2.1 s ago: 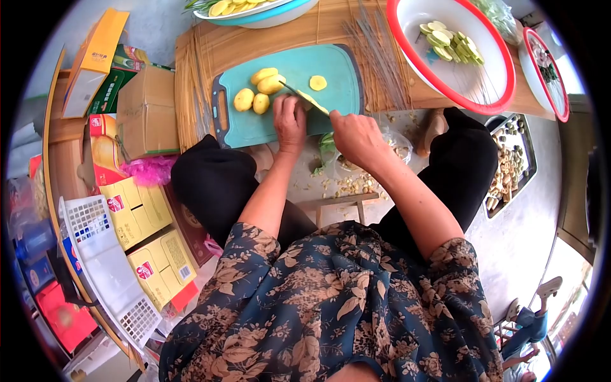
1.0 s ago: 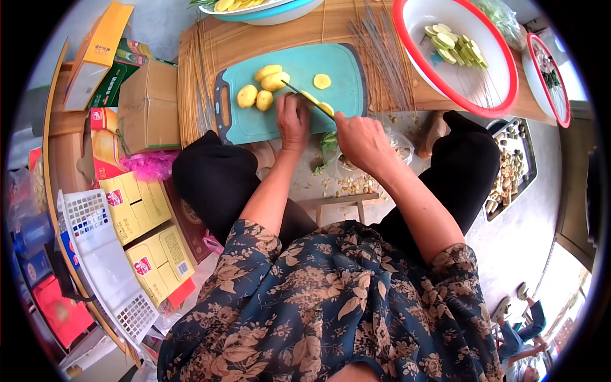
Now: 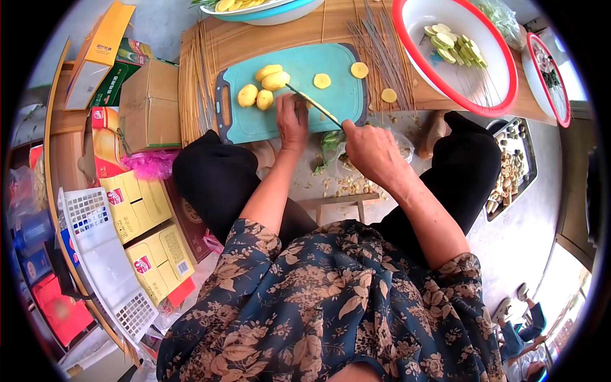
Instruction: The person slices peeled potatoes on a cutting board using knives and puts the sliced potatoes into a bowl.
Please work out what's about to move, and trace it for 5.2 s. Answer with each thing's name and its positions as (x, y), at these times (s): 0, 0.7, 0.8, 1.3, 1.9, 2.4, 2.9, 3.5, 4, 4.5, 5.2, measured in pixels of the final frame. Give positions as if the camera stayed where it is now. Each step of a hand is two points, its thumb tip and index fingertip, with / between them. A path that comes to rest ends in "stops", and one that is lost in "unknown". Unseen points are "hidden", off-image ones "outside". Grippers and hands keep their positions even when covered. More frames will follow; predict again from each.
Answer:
right hand: (355, 140)/(354, 135) (348, 135)/(347, 128) (350, 139)/(349, 133) (351, 140)/(349, 135) (347, 125)/(346, 121) (352, 142)/(353, 137) (338, 129)/(340, 127) (347, 137)/(346, 132) (346, 136)/(345, 131) (338, 125)/(338, 121) (344, 135)/(344, 129)

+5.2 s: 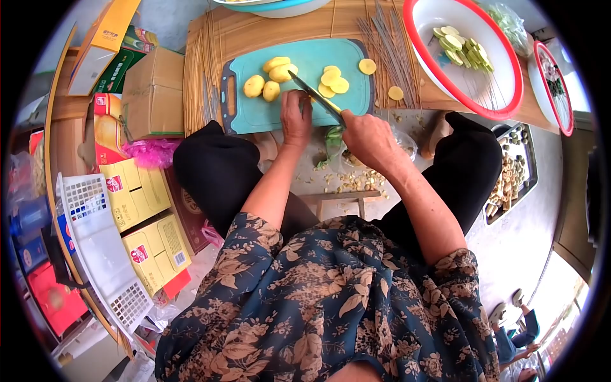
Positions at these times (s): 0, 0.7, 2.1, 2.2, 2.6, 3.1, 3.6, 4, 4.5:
cleaver with wooden handle: (317, 95) (311, 96) (355, 80) (356, 79) (353, 83) (359, 102) (363, 101) (358, 109) (363, 122)
peeled potato: hidden hidden (331, 130) (341, 132) (359, 155) hidden hidden hidden hidden
left hand: (306, 101)/(306, 96) (307, 102)/(306, 96) (334, 135)/(331, 124) (342, 138)/(339, 128) (351, 150)/(351, 140) (338, 102)/(333, 90) (335, 92)/(332, 80) (328, 83)/(331, 74) (368, 105)/(365, 88)
right hand: (351, 129)/(351, 123) (341, 121)/(340, 117) (377, 121)/(379, 116) (378, 122)/(379, 115) (382, 124)/(381, 107) (389, 128)/(383, 114) (394, 127)/(393, 122) (396, 134)/(394, 129) (400, 145)/(396, 136)

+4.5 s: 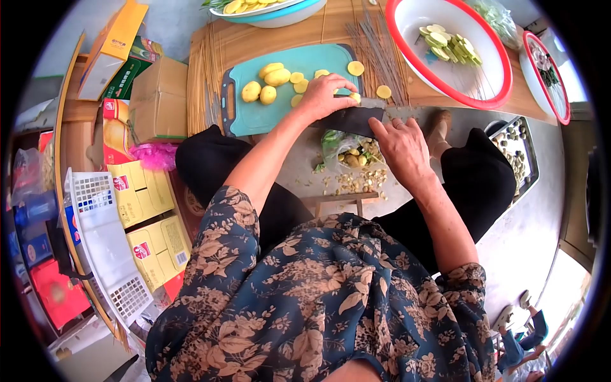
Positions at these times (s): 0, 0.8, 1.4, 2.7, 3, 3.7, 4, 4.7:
cleaver with wooden handle: (348, 118) (411, 72) (417, 66) (380, 98) (368, 104) (344, 90) (327, 95) (309, 77)
bunch of potato slices: (307, 84) (307, 84) (307, 84) (325, 89) (322, 82) (319, 81) (310, 79) (302, 42)
round potato slice: (355, 68) (355, 68) (355, 68) (336, 85) hidden hidden hidden hidden
small potato end piece: (354, 98) (364, 161) hidden hidden hidden hidden hidden hidden
left hand: (355, 103)/(352, 88) (359, 149)/(363, 141) (388, 93)/(382, 87) (344, 108)/(344, 93) (330, 97)/(317, 77) (328, 87)/(300, 66) (327, 85)/(302, 66) (320, 50)/(287, 26)
right hand: (386, 138)/(380, 129) (429, 128)/(431, 109) (433, 124)/(436, 108) (394, 138)/(389, 133) (383, 138)/(378, 136) (360, 120)/(359, 119) (341, 122)/(341, 121) (317, 97)/(324, 96)

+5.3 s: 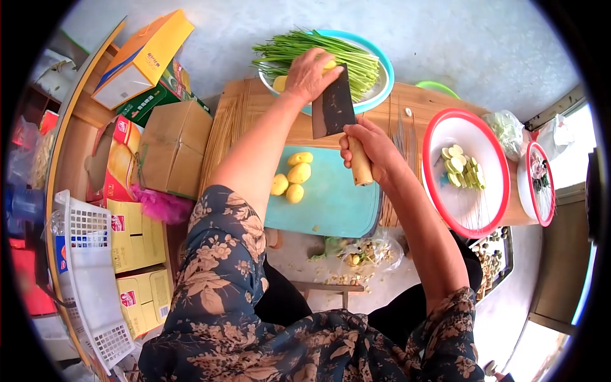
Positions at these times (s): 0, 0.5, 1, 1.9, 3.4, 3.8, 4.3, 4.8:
cleaver with wooden handle: (333, 103) (406, 170) (394, 210) (359, 216) (347, 220) (349, 229) (342, 219) (348, 229)
peeled potato: (295, 193) (295, 193) (296, 191) (329, 210) stops
bunch of potato slices: (327, 67) (310, 96) stops
left hand: (340, 71)/(332, 56) (282, 105)/(278, 104) (301, 202)/(296, 183) (327, 212)/(328, 203) (328, 215)/(332, 207) stops
right hand: (344, 126)/(345, 126) (408, 209)/(406, 210) (395, 240)/(394, 241) (378, 252)/(378, 244) (371, 249)/(371, 247) (375, 261)/(375, 259) (365, 247)/(365, 245) (373, 260)/(374, 258)

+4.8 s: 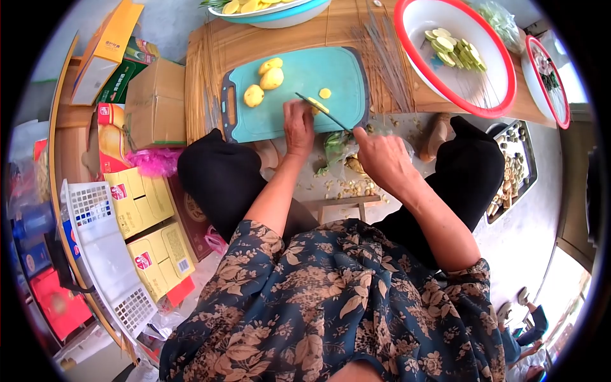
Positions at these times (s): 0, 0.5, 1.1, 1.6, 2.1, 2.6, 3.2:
cleaver with wooden handle: (327, 114) (324, 113) (319, 111) (326, 111) (349, 137) (330, 117) (328, 117)
right hand: (365, 145)/(366, 142) (363, 143)/(363, 141) (358, 144)/(358, 138) (362, 148)/(365, 140) (384, 163)/(384, 158) (371, 152)/(368, 144) (366, 148)/(366, 145)

